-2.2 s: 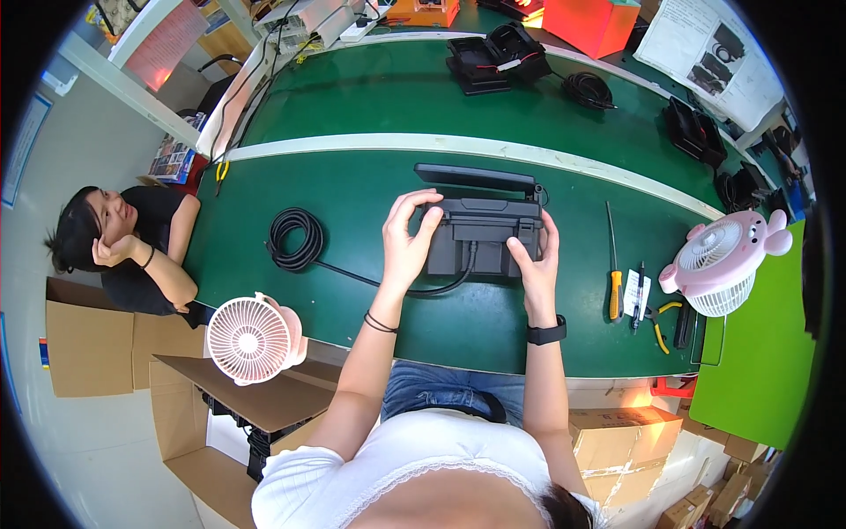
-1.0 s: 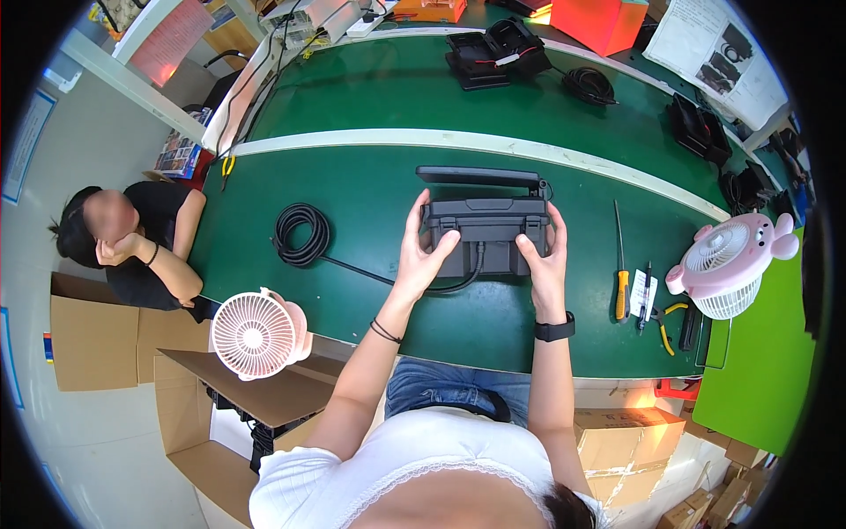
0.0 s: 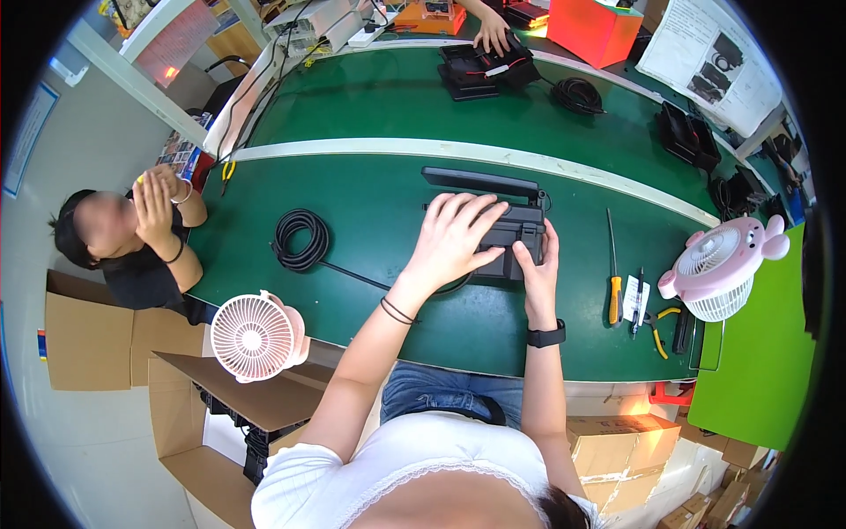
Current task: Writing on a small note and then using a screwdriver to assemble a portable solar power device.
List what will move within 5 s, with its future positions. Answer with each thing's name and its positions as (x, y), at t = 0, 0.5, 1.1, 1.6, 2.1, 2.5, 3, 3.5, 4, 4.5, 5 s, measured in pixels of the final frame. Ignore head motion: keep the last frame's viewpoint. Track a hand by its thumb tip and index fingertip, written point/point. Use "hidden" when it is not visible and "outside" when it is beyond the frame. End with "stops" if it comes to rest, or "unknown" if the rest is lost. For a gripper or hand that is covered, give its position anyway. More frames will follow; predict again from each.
black solar power device with cable: (489, 231) (485, 233) (471, 213) (450, 210) (450, 208) (451, 208) (451, 207) (451, 205) (451, 206) (447, 204) (444, 205)
long yellow-handled screwdriver: (615, 279) (615, 279) (615, 282) (541, 286) (518, 288) (514, 291) (512, 294) (508, 293) (503, 301) (488, 302) (506, 313)
left hand: (495, 248)/(503, 205) (500, 247)/(502, 207) (459, 199)/(459, 181) (440, 194)/(440, 181) stops
right hand: (513, 242)/(539, 217) (559, 248)/(563, 231) (610, 291)/(616, 278) (548, 302)/(553, 290) (523, 307)/(521, 299) (523, 313)/(515, 305) (518, 314)/(513, 306) (511, 310)/(512, 297) (506, 318)/(510, 301) (492, 319)/(495, 300) (508, 328)/(510, 296)

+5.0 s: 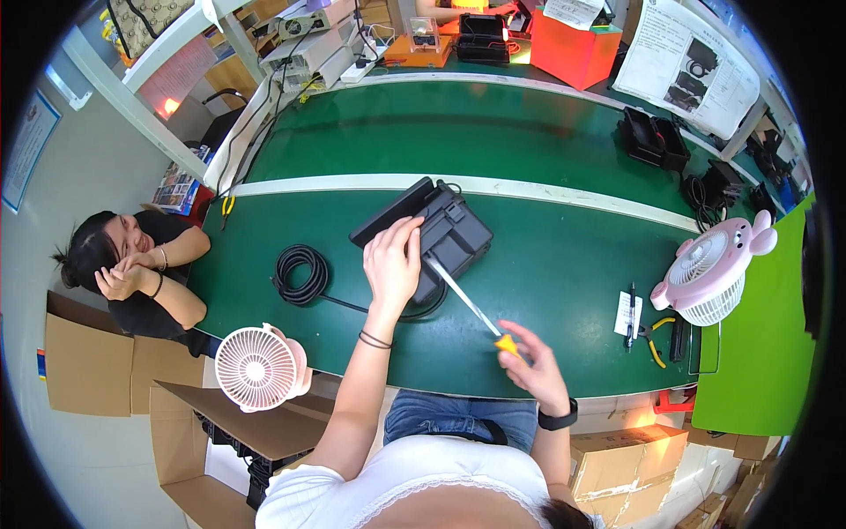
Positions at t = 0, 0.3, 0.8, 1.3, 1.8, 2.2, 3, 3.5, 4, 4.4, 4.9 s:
black solar power device with cable: (435, 237) (443, 258) (459, 288) (472, 290) (479, 288) (479, 289) (308, 234) (305, 223) stops
long yellow-handled screwdriver: (498, 336) (581, 303) (564, 277) (572, 290) (566, 288) (556, 288) (562, 287) (557, 285) (554, 284) (614, 289) (612, 298)
left hand: (417, 231)/(419, 221) (413, 267)/(418, 253) (453, 323)/(459, 319) (491, 330)/(477, 310) (495, 322)/(480, 282) (527, 341)/(530, 289) (365, 229)/(349, 202) (389, 232)/(383, 211) (509, 304)/(519, 294) stops
right hand: (503, 351)/(503, 320) (556, 303)/(555, 307) (523, 277)/(537, 283) (539, 281)/(550, 290) (547, 283)/(543, 290) (543, 286)/(537, 287) (545, 286)/(540, 286) (541, 284)/(536, 285) (541, 285)/(541, 275) (606, 300)/(614, 282) (559, 264)/(556, 257)

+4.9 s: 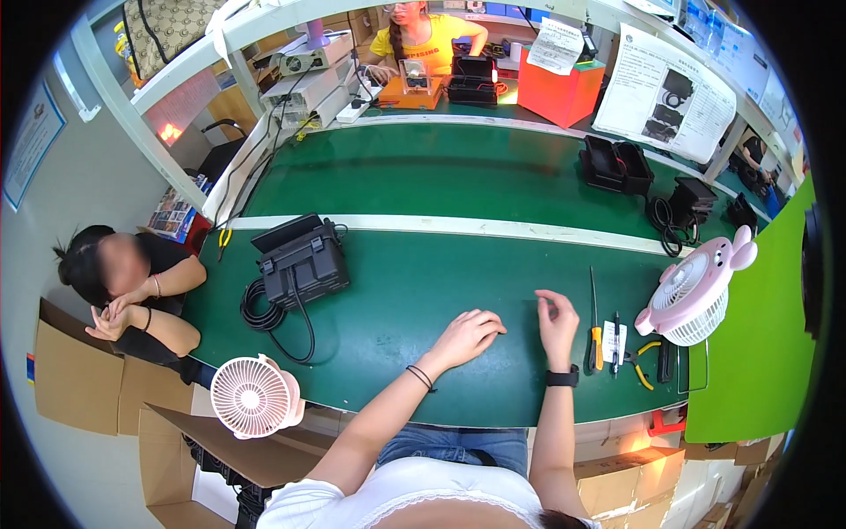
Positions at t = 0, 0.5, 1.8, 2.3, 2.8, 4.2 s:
right hand: (544, 300)/(541, 293) (525, 300)/(522, 295) (516, 306)/(513, 301) stops

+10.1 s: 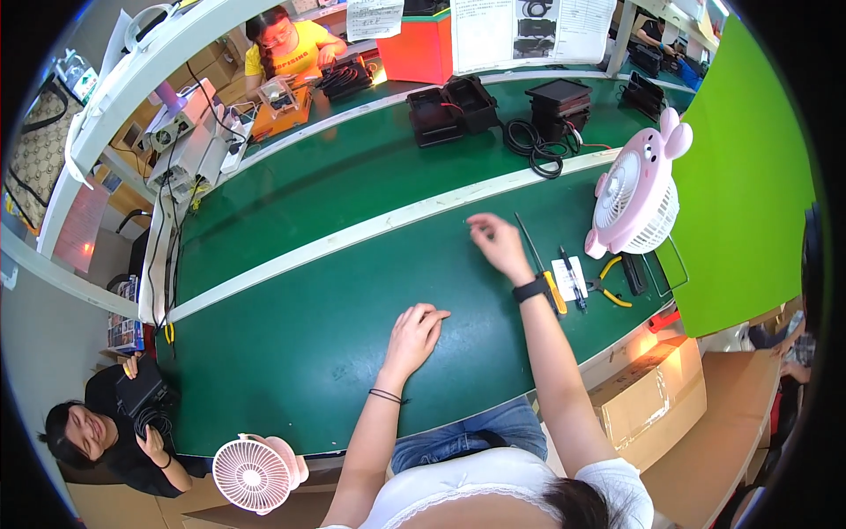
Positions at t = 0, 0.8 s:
right hand: (474, 229)/(470, 220) (518, 187)/(531, 164)

